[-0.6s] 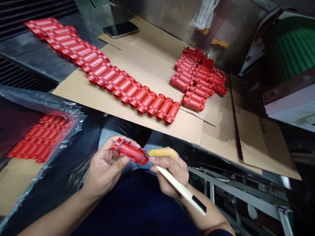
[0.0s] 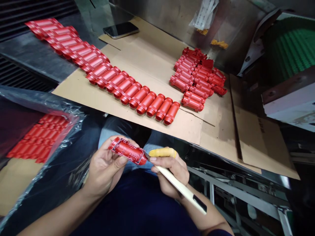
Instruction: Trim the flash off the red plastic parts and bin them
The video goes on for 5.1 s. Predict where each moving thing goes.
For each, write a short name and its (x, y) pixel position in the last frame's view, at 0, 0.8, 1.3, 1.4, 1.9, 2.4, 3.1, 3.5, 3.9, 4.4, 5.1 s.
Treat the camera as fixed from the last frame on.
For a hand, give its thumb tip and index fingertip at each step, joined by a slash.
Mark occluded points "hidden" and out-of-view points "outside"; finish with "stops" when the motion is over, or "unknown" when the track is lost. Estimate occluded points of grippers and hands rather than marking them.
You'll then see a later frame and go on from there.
red plastic part: (128, 151) (136, 147) (127, 150) (126, 151) (127, 154) (129, 149) (128, 152) (129, 150) (131, 147) (132, 148) (138, 152)
cream-handled trimming knife: (176, 184) (176, 151) (174, 184) (173, 183) (173, 182) (187, 166) (177, 182) (182, 171) (192, 160) (167, 147) (187, 173)
left hand: (128, 155)/(127, 141) (137, 152)/(133, 129) (134, 155)/(125, 143) (134, 158)/(125, 146) (136, 159)/(127, 148) (130, 155)/(126, 142) (133, 158)/(127, 145) (132, 155)/(128, 142) (133, 150)/(129, 131) (132, 151)/(131, 131) (136, 150)/(134, 135)
right hand: (154, 166)/(151, 162) (155, 155)/(153, 151) (153, 161)/(150, 152) (151, 162)/(148, 152) (152, 162)/(147, 153) (163, 149)/(162, 146) (153, 164)/(149, 158) (165, 147)/(162, 139) (173, 147)/(162, 158) (153, 144)/(147, 151) (166, 157)/(159, 150)

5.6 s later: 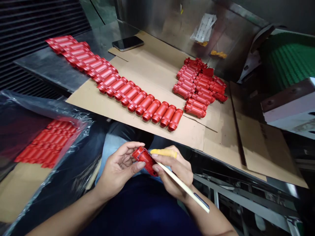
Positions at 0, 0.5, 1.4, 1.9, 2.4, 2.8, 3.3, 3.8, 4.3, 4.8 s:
red plastic part: (146, 161) (145, 161) (144, 160) (135, 164) (124, 170) (139, 166) (140, 166) (138, 162) (139, 162) (136, 159)
cream-handled trimming knife: (179, 182) (180, 183) hidden hidden (164, 162) (179, 165) (181, 165) (182, 173) (179, 179) (167, 193)
left hand: (144, 162)/(143, 146) (145, 164)/(142, 147) (150, 176)/(145, 147) unknown

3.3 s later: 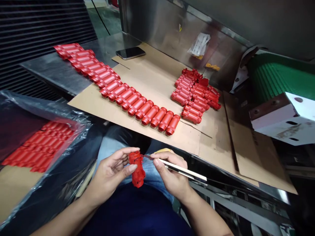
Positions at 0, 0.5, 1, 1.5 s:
red plastic part: (137, 168) (136, 165) (136, 164) (134, 162)
cream-handled trimming knife: (177, 168) (178, 175) (175, 181) (163, 194)
left hand: (136, 163)/(137, 150) (134, 163)/(134, 147) (137, 163)/(135, 148) (135, 162)/(128, 150)
right hand: (154, 160)/(149, 159) (153, 164)/(151, 159) (151, 167)/(147, 159) (145, 174)/(143, 162)

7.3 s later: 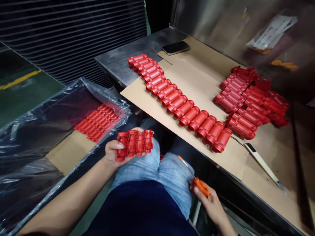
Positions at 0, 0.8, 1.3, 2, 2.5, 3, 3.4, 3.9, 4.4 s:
cream-handled trimming knife: (264, 166) (264, 166) (264, 166) (264, 166) (264, 166) (264, 166) (264, 166) (264, 166) (260, 160)
bunch of four red plastic parts: (134, 144) (123, 141) (112, 140) (114, 137) (112, 137) (112, 141) (116, 142) (124, 142) (134, 145)
orange air blow gun: hidden (171, 166) (171, 165) (158, 173) (165, 173) (179, 163) (159, 158) (159, 155) (166, 182)
left hand: (121, 146)/(140, 131) (111, 153)/(125, 131) (95, 148)/(114, 125) (102, 144)/(116, 125) (95, 145)/(112, 124) (90, 145)/(113, 123) (94, 146)/(120, 125) (101, 145)/(121, 124) (115, 142)/(135, 124)

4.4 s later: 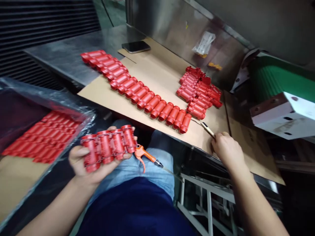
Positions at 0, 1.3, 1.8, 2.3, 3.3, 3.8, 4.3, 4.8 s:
cream-handled trimming knife: (211, 132) (176, 189) hidden hidden (178, 199) (190, 187) (204, 158) (212, 140)
bunch of four red plastic parts: (109, 147) (123, 152) (123, 153) (123, 154) (129, 151) (126, 152) (121, 156) (121, 153)
left hand: (83, 149)/(106, 126) (98, 150)/(127, 132) (99, 151)/(126, 132) (100, 152)/(126, 132) (112, 146)/(134, 131) (104, 150)/(132, 131) (98, 156)/(128, 135) (98, 154)/(127, 136)
right hand: (214, 138)/(216, 140) (150, 175)/(145, 167) unknown

